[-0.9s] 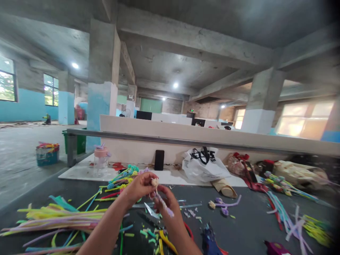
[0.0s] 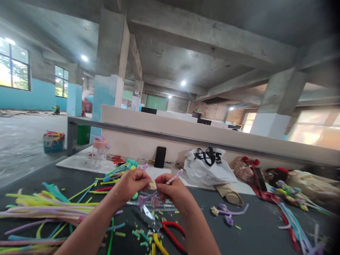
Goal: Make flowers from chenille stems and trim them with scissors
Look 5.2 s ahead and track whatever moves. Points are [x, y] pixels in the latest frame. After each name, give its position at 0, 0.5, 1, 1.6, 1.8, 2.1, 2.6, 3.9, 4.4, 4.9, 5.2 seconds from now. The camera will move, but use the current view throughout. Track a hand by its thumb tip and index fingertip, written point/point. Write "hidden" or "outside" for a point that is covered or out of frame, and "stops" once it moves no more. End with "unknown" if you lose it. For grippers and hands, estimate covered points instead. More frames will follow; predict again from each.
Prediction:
scissors with red and yellow handles: [156, 229] [156, 229] [156, 229] [156, 229] [156, 229] [156, 229] [156, 229] [156, 225] [173, 210] [200, 210] [205, 211]
purple, pink and cream chenille flower sprig: [154, 191] [158, 180] [156, 179] [158, 174] [153, 177] [149, 175] [157, 181] [148, 187] [150, 186] [170, 212] [172, 214]
left hand: [153, 181]/[152, 185] [142, 174]/[142, 173] [148, 171]/[149, 174] [149, 168]/[148, 179] [155, 170]/[155, 171] [151, 171]/[147, 167] [160, 180]/[158, 173] [149, 174]/[149, 174] [152, 176]/[155, 176] [181, 211]/[179, 211] [181, 214]/[179, 216]
right hand: [156, 185]/[158, 183] [166, 175]/[167, 173] [162, 175]/[163, 172] [163, 170]/[164, 169] [153, 180]/[153, 172] [159, 183]/[166, 165] [158, 174]/[160, 170] [163, 245]/[161, 222] [174, 230]/[168, 223] [182, 221]/[193, 196] [187, 217]/[198, 197]

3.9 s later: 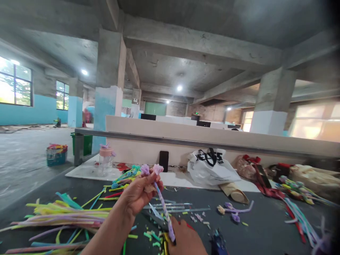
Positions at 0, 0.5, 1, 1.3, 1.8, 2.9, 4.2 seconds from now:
scissors with red and yellow handles: [165, 226] [180, 208] [205, 204] [210, 204] [208, 203] [205, 203] [198, 212]
purple, pink and cream chenille flower sprig: [156, 186] [158, 184] [178, 209] [180, 210] [181, 213] [177, 206] [171, 204]
left hand: [156, 174]/[156, 175] [160, 175]/[162, 176] [187, 206]/[186, 207] [188, 209]/[186, 212] [192, 211]/[188, 214] [182, 202]/[180, 200] [173, 193]/[172, 189]
right hand: [174, 244]/[169, 223] [182, 227]/[176, 222] [189, 215]/[197, 194] [193, 211]/[202, 193] [193, 211]/[198, 194] [192, 207]/[197, 194] [190, 210]/[190, 197]

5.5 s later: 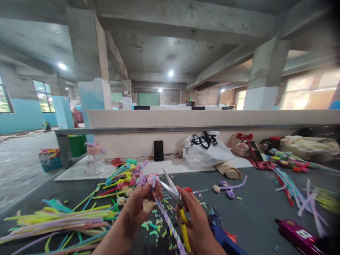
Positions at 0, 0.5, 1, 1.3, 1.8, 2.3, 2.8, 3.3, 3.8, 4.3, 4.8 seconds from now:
scissors with red and yellow handles: [179, 201] [179, 200] [179, 199] [178, 199] [180, 205] [177, 202] [175, 202] [176, 202] [178, 203] [190, 193] [176, 200]
purple, pink and cream chenille flower sprig: [153, 194] [160, 198] [160, 199] [160, 199] [161, 200] [157, 202] [157, 203] [157, 203] [158, 200] [155, 188] [155, 188]
left hand: [152, 185]/[154, 184] [161, 190]/[161, 192] [161, 188]/[162, 185] [160, 188]/[161, 187] [161, 191]/[162, 191] [156, 194]/[156, 199] [156, 195]/[157, 204] [155, 194]/[157, 207] [159, 189]/[161, 194] [158, 178]/[158, 171] [165, 183]/[163, 174]
right hand: [182, 212]/[177, 189] [184, 216]/[177, 189] [184, 216]/[175, 189] [185, 216]/[175, 191] [179, 213]/[176, 193] [182, 219]/[173, 193] [181, 219]/[171, 193] [179, 219]/[171, 194] [181, 218]/[173, 193] [191, 204]/[188, 182] [180, 216]/[175, 190]

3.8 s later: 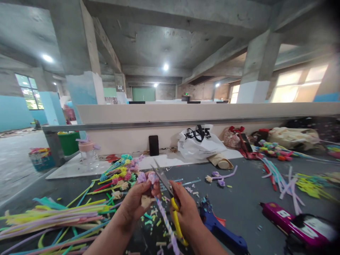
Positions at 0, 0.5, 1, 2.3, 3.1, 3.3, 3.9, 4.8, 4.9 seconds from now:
scissors with red and yellow handles: [172, 193] [183, 183] [171, 190] [172, 188] [173, 190] [175, 188] [172, 189] [181, 185] [178, 185]
purple, pink and cream chenille flower sprig: [152, 191] [149, 180] [149, 180] [150, 182] [150, 180] [149, 178] [151, 184] [154, 180] [157, 182]
left hand: [152, 181]/[154, 185] [152, 171]/[152, 164] [158, 175]/[156, 167] [159, 178]/[154, 168] [158, 176]/[157, 168] [157, 174]/[154, 166] [158, 179]/[156, 171] [163, 178]/[156, 167] [166, 181]/[158, 168]
right hand: [175, 206]/[167, 184] [184, 193]/[182, 173] [174, 205]/[169, 182] [176, 204]/[170, 181] [174, 201]/[170, 180] [174, 200]/[172, 179] [174, 202]/[170, 181] [171, 191]/[175, 177] [168, 194]/[174, 178]

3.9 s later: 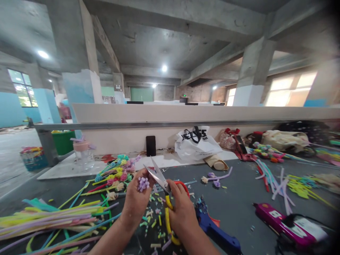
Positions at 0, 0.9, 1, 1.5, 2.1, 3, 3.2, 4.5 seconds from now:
scissors with red and yellow handles: [168, 190] [177, 186] [174, 186] [177, 185] [178, 184] [169, 195] [171, 190] [157, 201]
purple, pink and cream chenille flower sprig: [147, 184] [149, 181] [152, 182] [167, 199] [166, 195] [144, 191] [146, 195] [146, 195]
left hand: [154, 180]/[152, 171] [158, 178]/[152, 167] [162, 182]/[154, 169] [165, 184]/[168, 173] [164, 185]/[164, 181] [141, 187]/[139, 178] [142, 188]/[141, 181] [143, 188]/[138, 185]
right hand: [169, 203]/[166, 182] [167, 191]/[171, 177] [163, 195]/[170, 178] [169, 198]/[171, 178] [170, 191]/[169, 175] [166, 198]/[165, 184] [169, 195]/[166, 184] [163, 217]/[154, 194]

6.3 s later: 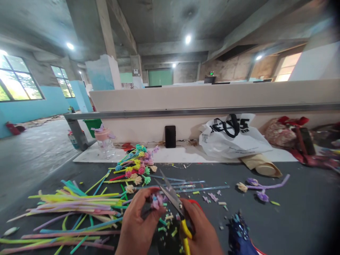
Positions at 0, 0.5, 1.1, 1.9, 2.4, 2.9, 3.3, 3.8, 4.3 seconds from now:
scissors with red and yellow handles: [181, 215] [177, 215] [176, 216] [176, 219] [193, 212] [191, 212] [184, 213] [174, 216] [174, 217]
purple, pink and cream chenille flower sprig: [159, 203] [160, 199] [161, 201] [161, 203] [163, 207] [163, 216] [158, 204] stops
left hand: [161, 205]/[157, 192] [155, 207]/[154, 192] [155, 208]/[156, 195] [154, 207]/[156, 197] [160, 202]/[153, 184] [162, 206]/[158, 187] [157, 204]/[155, 191] [152, 205]/[153, 193] [152, 204]/[154, 195]
right hand: [186, 230]/[177, 201] [189, 238]/[173, 205] [188, 239]/[172, 205] [185, 239]/[172, 212] [187, 215]/[183, 198] [185, 216]/[181, 199] [183, 229]/[178, 202] [183, 237]/[170, 207] [181, 238]/[170, 210]

